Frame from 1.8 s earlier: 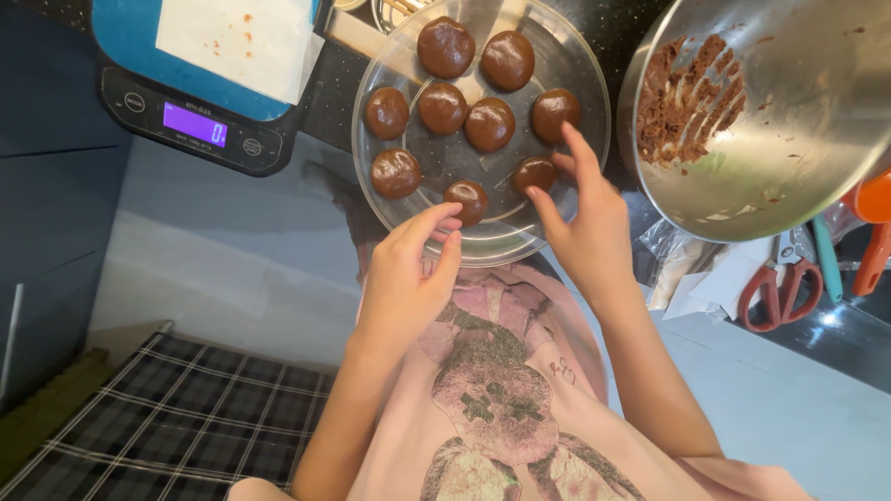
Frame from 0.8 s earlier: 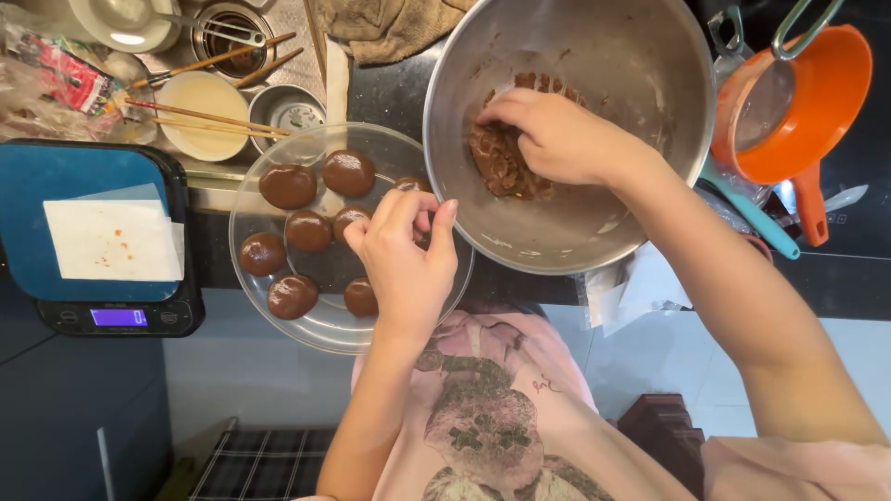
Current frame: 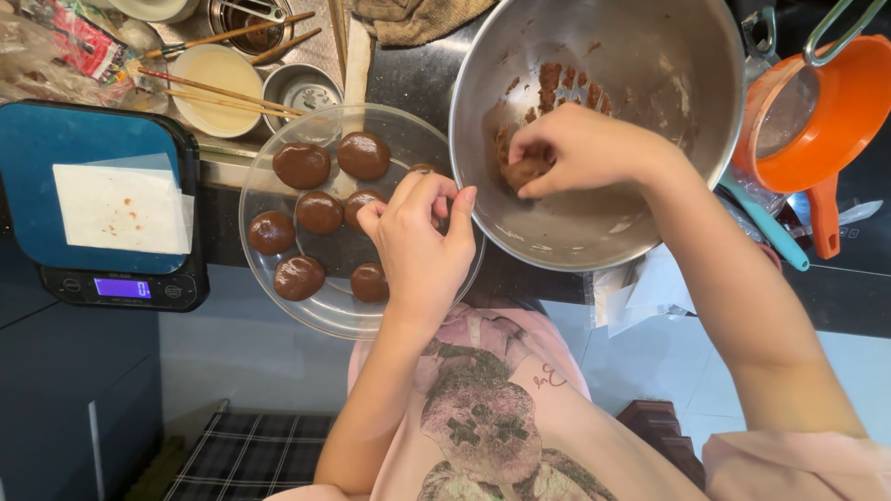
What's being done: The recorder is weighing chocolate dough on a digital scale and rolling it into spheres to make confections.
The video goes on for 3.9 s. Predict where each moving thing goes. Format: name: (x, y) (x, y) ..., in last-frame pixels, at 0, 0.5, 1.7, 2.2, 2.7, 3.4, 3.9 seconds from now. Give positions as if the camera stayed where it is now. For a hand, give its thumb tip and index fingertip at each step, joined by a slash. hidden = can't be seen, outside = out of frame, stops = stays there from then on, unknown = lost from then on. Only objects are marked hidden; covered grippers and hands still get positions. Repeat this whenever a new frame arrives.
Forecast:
chocolate dough portion: (526, 168) (561, 125) (671, 151) (436, 248) (142, 236) (104, 229) (104, 229)
left hand: (473, 193)/(458, 207) (467, 189)/(447, 194) (556, 193)/(566, 162) (397, 286)/(377, 233) (88, 273)/(66, 251) outside outside
right hand: (530, 202)/(522, 167) (556, 156)/(558, 116) (687, 159)/(699, 128) (498, 222)/(490, 210) (173, 229)/(176, 212) (154, 225)/(163, 178) (116, 247)/(119, 200)

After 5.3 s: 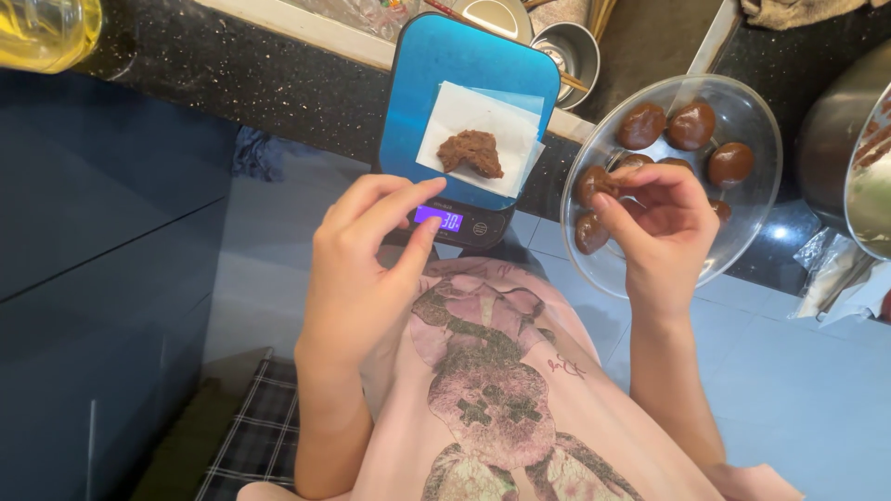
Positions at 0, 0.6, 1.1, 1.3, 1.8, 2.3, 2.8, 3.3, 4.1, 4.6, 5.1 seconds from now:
chocolate dough portion: (471, 152) (471, 152) (471, 152) (471, 152) (469, 162) (480, 151) (546, 194) (660, 257) (748, 317) (742, 327) (697, 335)
small pinch of chocolate dough: (607, 185) (882, 241) hidden hidden hidden hidden hidden hidden hidden hidden hidden
left hand: (436, 221)/(438, 178) (712, 254)/(729, 221) (769, 261)/(786, 224) (672, 249)/(676, 211) (456, 196)/(449, 140) (449, 195)/(439, 136) (499, 195)/(494, 138) (657, 205)/(697, 191) (727, 281)/(708, 227) (712, 272)/(676, 214) (682, 237)/(672, 186)
right hand: (604, 201)/(637, 177) outside outside (808, 192)/(842, 169) (475, 190)/(471, 139) (486, 167)/(486, 133) (568, 217)/(590, 161) (715, 275)/(811, 175) (855, 292)/(800, 193) outside/(848, 200) outside/(803, 228)

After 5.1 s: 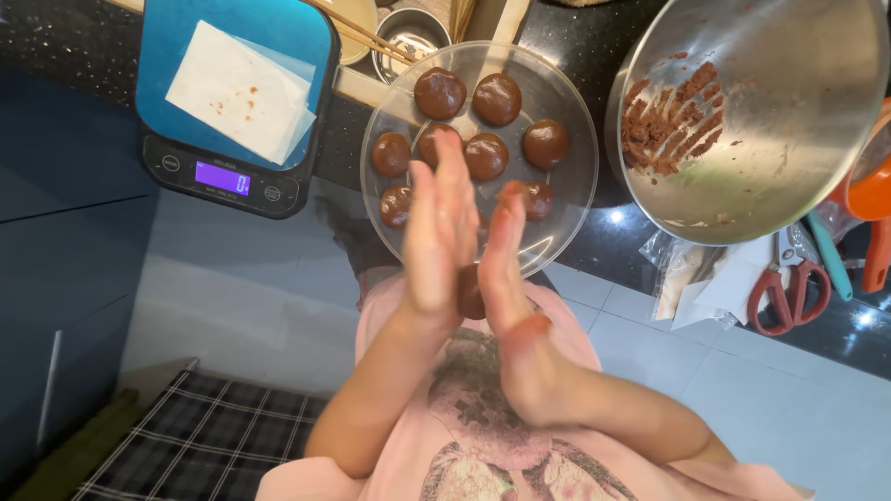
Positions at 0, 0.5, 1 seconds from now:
chocolate dough portion: (472, 291) (491, 284) (531, 308)
left hand: (429, 176)/(463, 137) (416, 194)/(460, 149) (438, 252)/(480, 184)
right hand: (580, 298)/(544, 159) (537, 289)/(517, 183) (592, 258)/(549, 154)

